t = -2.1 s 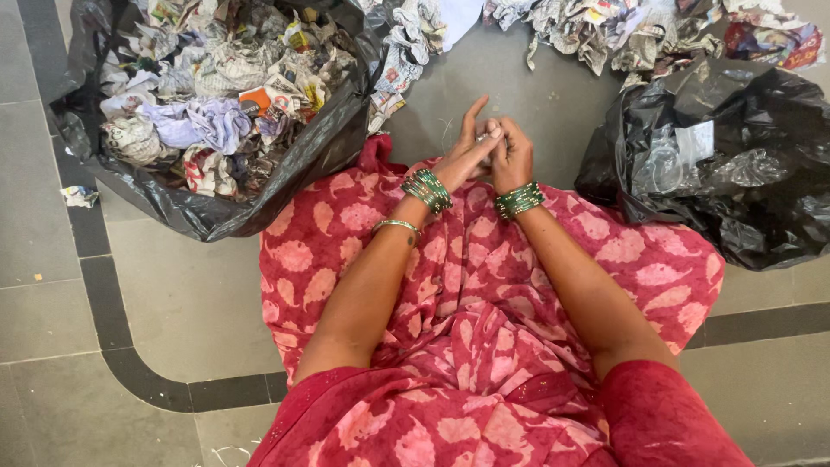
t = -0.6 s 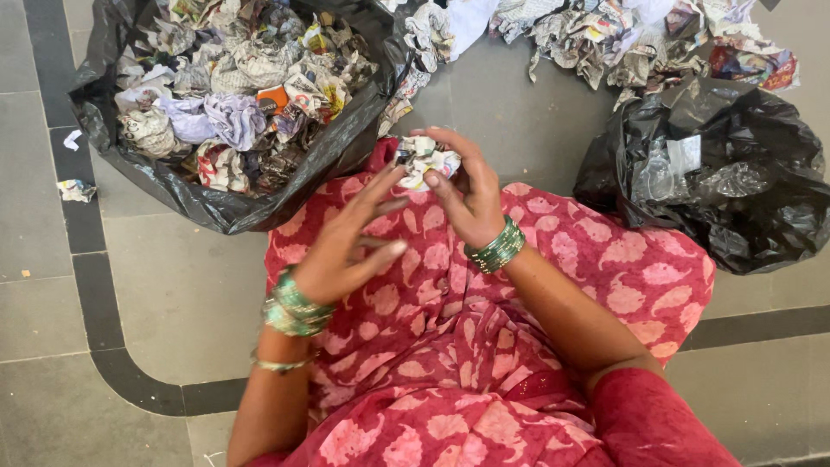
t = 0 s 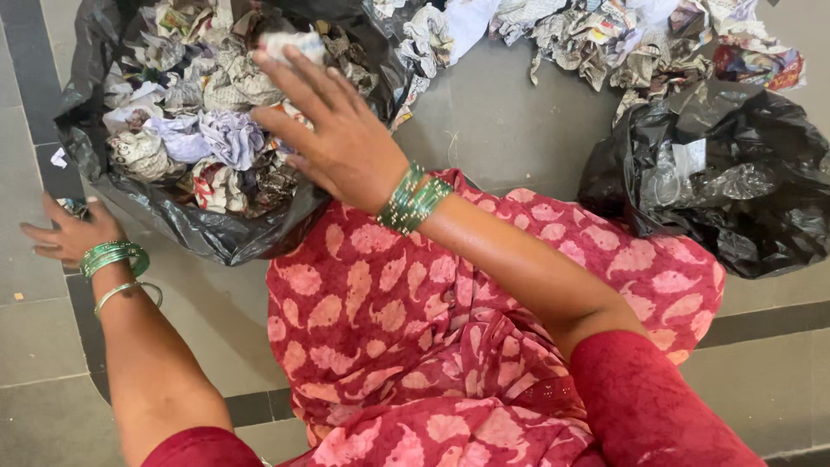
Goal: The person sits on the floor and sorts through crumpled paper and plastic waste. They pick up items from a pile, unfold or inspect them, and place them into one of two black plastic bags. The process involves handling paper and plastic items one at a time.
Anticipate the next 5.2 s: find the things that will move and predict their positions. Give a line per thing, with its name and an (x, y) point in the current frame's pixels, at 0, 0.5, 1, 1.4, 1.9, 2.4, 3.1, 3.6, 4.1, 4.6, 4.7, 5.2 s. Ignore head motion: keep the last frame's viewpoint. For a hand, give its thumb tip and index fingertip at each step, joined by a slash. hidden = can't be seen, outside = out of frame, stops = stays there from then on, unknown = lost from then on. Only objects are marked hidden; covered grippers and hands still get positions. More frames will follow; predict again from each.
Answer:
small newspaper scrap with blue and yellow print: (71, 208) (79, 204) (133, 219) (201, 238) (356, 280) (496, 145) (494, 148) (491, 144) (493, 140) (498, 141) (498, 142) (483, 144)
left hand: (92, 202)/(38, 192) (111, 195)/(87, 182) (104, 208)/(81, 191) (180, 252)/(162, 240) (348, 300)/(354, 262) (481, 141)/(483, 129) (474, 143)/(473, 139) (471, 139)/(468, 136) (470, 143)/(472, 120) (473, 152)/(475, 121) (473, 151)/(476, 125) (449, 129)/(450, 125)
right hand: (291, 159)/(253, 111) (396, 208)/(366, 197) (435, 197)/(409, 181) (441, 194)/(425, 178) (452, 184)/(443, 166) (492, 164)/(504, 126) (499, 141)/(491, 137) (501, 141)/(496, 128) (488, 151)/(497, 133) (491, 145)/(518, 116) (492, 149)/(515, 113) (491, 150)/(494, 143)

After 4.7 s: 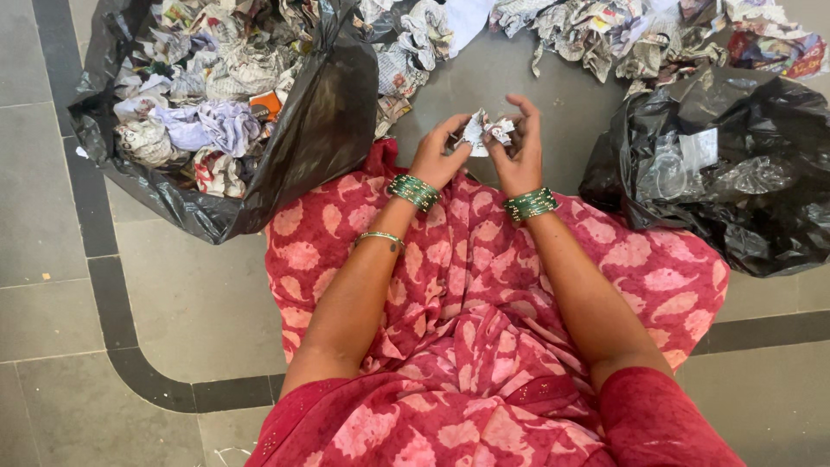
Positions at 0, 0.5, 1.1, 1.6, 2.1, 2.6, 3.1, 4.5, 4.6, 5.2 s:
small newspaper scrap with blue and yellow print: (485, 131) (471, 133) (471, 126) (488, 136) (469, 139) (480, 142) (490, 138) hidden hidden hidden
left hand: (469, 142)/(472, 115) (445, 119)/(446, 115) (437, 115)/(437, 101) (470, 129)/(474, 118) (460, 139)/(469, 116) (481, 141)/(481, 128) (479, 145)/(483, 123) (389, 123)/(343, 76) (414, 111)/(390, 67) (425, 101)/(393, 76)
right hand: (487, 139)/(510, 102) (488, 141)/(492, 133) (500, 125)/(507, 126) (494, 131)/(507, 131) (480, 137)/(482, 129) (499, 138)/(498, 130) (498, 135)/(503, 118) (326, 11)/outside unknown

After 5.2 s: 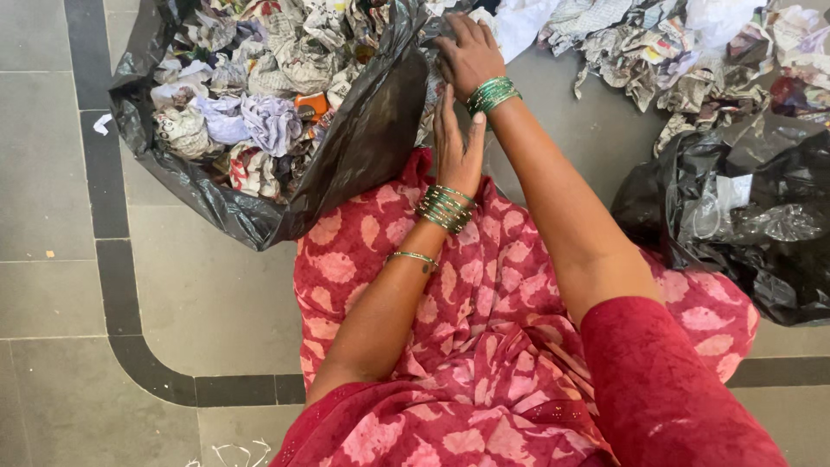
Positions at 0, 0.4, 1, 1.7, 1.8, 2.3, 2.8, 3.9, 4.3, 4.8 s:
crushed clear plastic cup: hidden hidden (515, 118) (534, 155) (532, 153) (524, 161) (519, 162) (531, 163) (524, 177) (522, 163)
left hand: (481, 116)/(447, 86) (483, 119)/(450, 88) (500, 139)/(475, 94) (523, 160)/(520, 129) (520, 156)/(520, 127) (523, 165)/(523, 139) (512, 160)/(509, 137) (535, 168)/(528, 132) (531, 156)/(535, 145) (525, 169)/(529, 133)
right hand: (439, 61)/(437, 37) (447, 64)/(457, 35) (519, 161)/(523, 135) (533, 178)/(551, 149) (535, 173)/(549, 151) (533, 169)/(552, 136) (539, 165)/(537, 159) (533, 172)/(534, 143) (534, 174)/(531, 164) (548, 177)/(526, 158)

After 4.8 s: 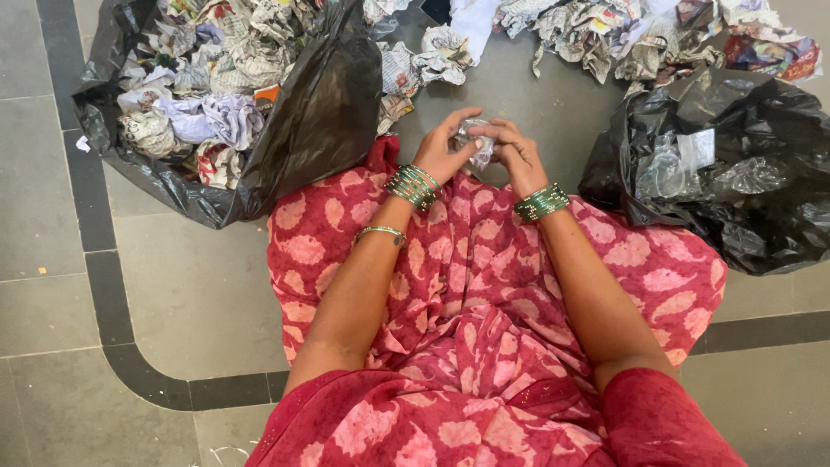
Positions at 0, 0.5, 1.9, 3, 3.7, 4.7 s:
crushed clear plastic cup: (475, 141) (477, 142) (481, 142) (536, 170) (741, 172) (728, 176)
left hand: (477, 147)/(478, 112) (477, 143)/(479, 110) (481, 136)/(477, 135) (525, 175)/(522, 170) (642, 220)/(646, 161) (419, 121)/(416, 95)
right hand: (501, 153)/(476, 136) (482, 156)/(478, 123) (489, 140)/(486, 121) (539, 175)/(537, 152) (711, 182)/(778, 143) (514, 152)/(506, 135)

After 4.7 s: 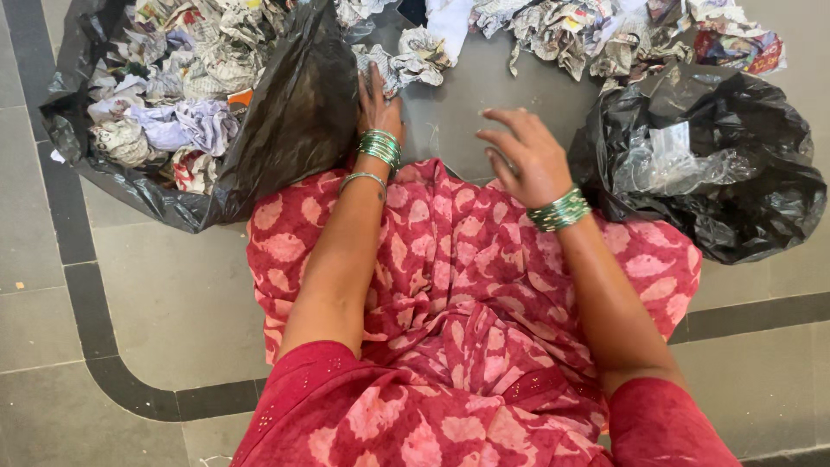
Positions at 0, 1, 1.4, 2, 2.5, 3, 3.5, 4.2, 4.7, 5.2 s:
crumpled newspaper piece with crossword: (376, 67) (467, 116) (465, 120) (467, 111) (486, 118) (482, 111) (472, 118) (489, 143) (475, 137) (475, 142)
left hand: (400, 124)/(396, 98) (446, 103)/(442, 93) (440, 103)/(441, 100) (449, 115)/(442, 73) (472, 147)/(469, 73) (424, 109)/(426, 65) (411, 95)/(423, 77) (474, 125)/(469, 94) (429, 99)/(435, 91) (444, 90)/(439, 98)
right hand: (495, 151)/(486, 135) (483, 139)/(499, 99) (488, 149)/(498, 108) (500, 143)/(497, 129) (487, 139)/(494, 131) (532, 114)/(528, 117) (515, 120)/(522, 111) (506, 122)/(505, 117) (503, 123)/(510, 110) (502, 124)/(506, 127)

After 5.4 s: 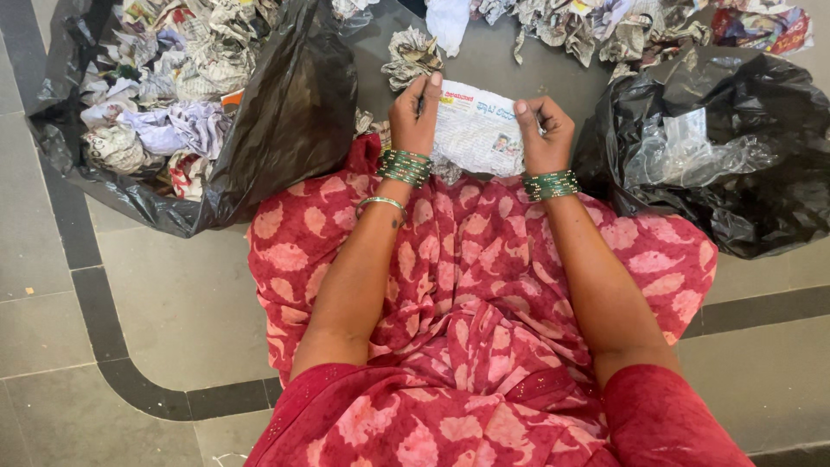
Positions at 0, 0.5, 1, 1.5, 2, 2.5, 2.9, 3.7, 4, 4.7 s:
crumpled newspaper piece with crossword: (477, 130) (492, 126) (474, 111) (509, 106) (503, 108) (484, 113) (477, 100) (465, 100) (457, 105) (454, 113)
left hand: (438, 78)/(438, 90) (446, 94)/(445, 86) (420, 76)/(417, 71) (466, 108)/(459, 96) (443, 93)/(442, 89) (435, 84)/(436, 80) (419, 79)/(420, 74) (407, 77)/(410, 70) (406, 72)/(414, 62) (415, 109)/(417, 61)
right hand: (519, 104)/(521, 118) (561, 89)/(554, 95) (497, 126)/(498, 117) (551, 94)/(540, 84) (562, 89)/(551, 83) (513, 115)/(537, 81) (503, 130)/(544, 66) (505, 145)/(514, 76) (504, 152)/(499, 85) (485, 158)/(502, 81)

